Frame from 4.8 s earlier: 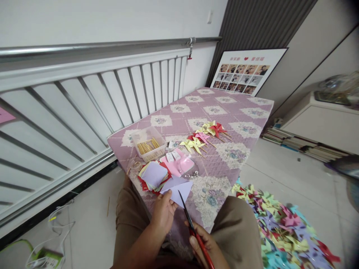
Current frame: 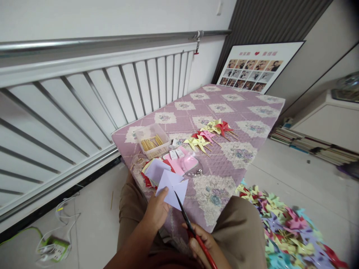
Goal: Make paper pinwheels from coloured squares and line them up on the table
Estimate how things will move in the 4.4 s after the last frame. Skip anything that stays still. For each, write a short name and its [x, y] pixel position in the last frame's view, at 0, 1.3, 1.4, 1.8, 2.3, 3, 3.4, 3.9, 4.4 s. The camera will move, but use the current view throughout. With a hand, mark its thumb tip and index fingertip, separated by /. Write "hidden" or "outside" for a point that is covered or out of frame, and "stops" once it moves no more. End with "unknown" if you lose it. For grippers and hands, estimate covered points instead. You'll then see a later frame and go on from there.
lavender paper square with diagonal cuts: [172, 188] [167, 189] [171, 198] [187, 231] [190, 214] [192, 204] [188, 202] [171, 186] [166, 183]
red-handled scissors: hidden [204, 223] [205, 223] [209, 222] [214, 214] [214, 211] [209, 209] [197, 219] hidden
left hand: [169, 187]/[169, 180] [163, 186]/[165, 181] [167, 194]/[171, 189] [181, 223]/[183, 227] unknown

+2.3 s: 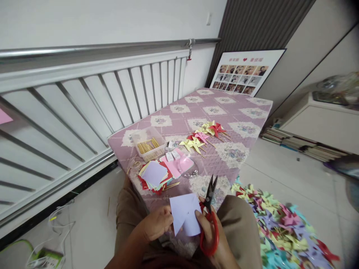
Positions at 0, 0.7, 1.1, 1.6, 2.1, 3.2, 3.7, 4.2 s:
lavender paper square with diagonal cuts: [186, 214] [188, 204] [184, 202] [167, 188] [162, 184] [165, 186] stops
red-handled scissors: [209, 212] [209, 210] [204, 208] [192, 218] hidden [184, 227] stops
right hand: [196, 210]/[199, 196] [198, 204]/[202, 194] [191, 206]/[195, 199] [193, 220]/[190, 211] unknown

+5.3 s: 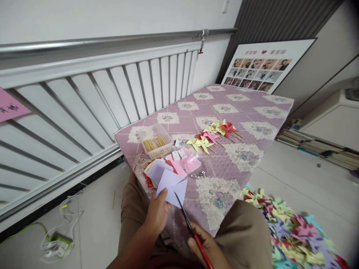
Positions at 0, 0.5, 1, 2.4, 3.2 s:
lavender paper square with diagonal cuts: [172, 188] [171, 187] [171, 188] [169, 194] [189, 214]
red-handled scissors: [191, 230] [191, 229] [191, 229] [201, 222] [210, 219]
left hand: [168, 188]/[170, 183] [168, 189]/[170, 183] [168, 189]/[171, 184] [163, 190]/[167, 186] [176, 208]/[183, 214]
right hand: [187, 241]/[180, 227] [186, 242]/[180, 226] [188, 240]/[181, 229] [197, 228]/[192, 216] [198, 218]/[199, 206]

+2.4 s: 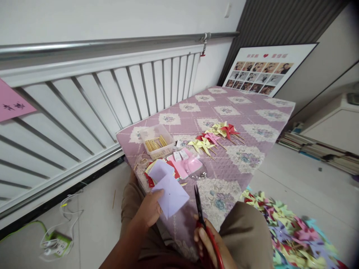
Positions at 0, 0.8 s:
lavender paper square with diagonal cuts: [171, 194] [190, 214]
red-handled scissors: [202, 223] [211, 219]
left hand: [165, 190]/[168, 186] [178, 208]/[185, 214]
right hand: [199, 229]/[193, 217] [199, 218]/[200, 207]

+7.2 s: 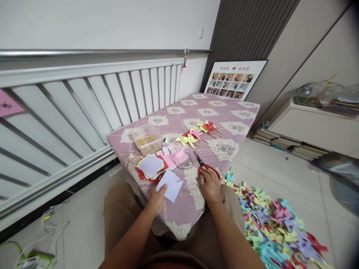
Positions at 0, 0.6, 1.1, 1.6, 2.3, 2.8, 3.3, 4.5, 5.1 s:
lavender paper square with diagonal cuts: [170, 185] [177, 182] [178, 180] [181, 180] [181, 179] [180, 180] [180, 180] [182, 183] [191, 189]
left hand: [167, 184]/[168, 182] [173, 180]/[174, 176] [175, 178]/[178, 175] [178, 179]/[181, 175] [183, 180]/[181, 176] [183, 181]/[182, 180] [183, 183]/[183, 181] [182, 185]/[181, 189] [187, 193]/[189, 192]
right hand: [202, 175]/[200, 171] [201, 177]/[201, 170] [189, 192]/[185, 184] [189, 190]/[186, 189] [187, 187]/[187, 192] [186, 185]/[186, 191] [186, 185]/[187, 192] [197, 181]/[195, 178] [192, 189]/[187, 186]

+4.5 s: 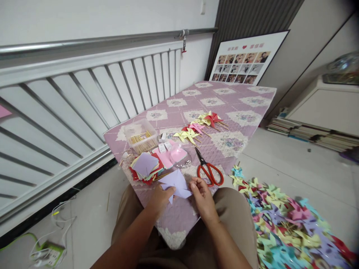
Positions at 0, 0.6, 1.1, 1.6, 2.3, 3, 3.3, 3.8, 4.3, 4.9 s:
lavender paper square with diagonal cuts: [176, 185] [186, 192] [187, 194] [186, 193] [186, 187] [177, 186] [175, 186] [175, 187] [175, 186] [169, 183]
left hand: [175, 188]/[175, 192] [180, 196]/[184, 196] [181, 197]/[184, 198] [179, 196]/[183, 195] [172, 187]/[171, 184] [175, 189]/[174, 188] [171, 189]/[173, 186] [174, 188]/[171, 193] [174, 188]/[173, 192] [169, 183]/[167, 183]
right hand: [192, 183]/[191, 178] [185, 193]/[181, 188] [187, 194]/[183, 189] [182, 195]/[181, 192] [186, 187]/[186, 184] [177, 187]/[177, 184] [177, 186]/[178, 183] [175, 188]/[176, 183] [175, 189]/[175, 184] [181, 188]/[181, 187]

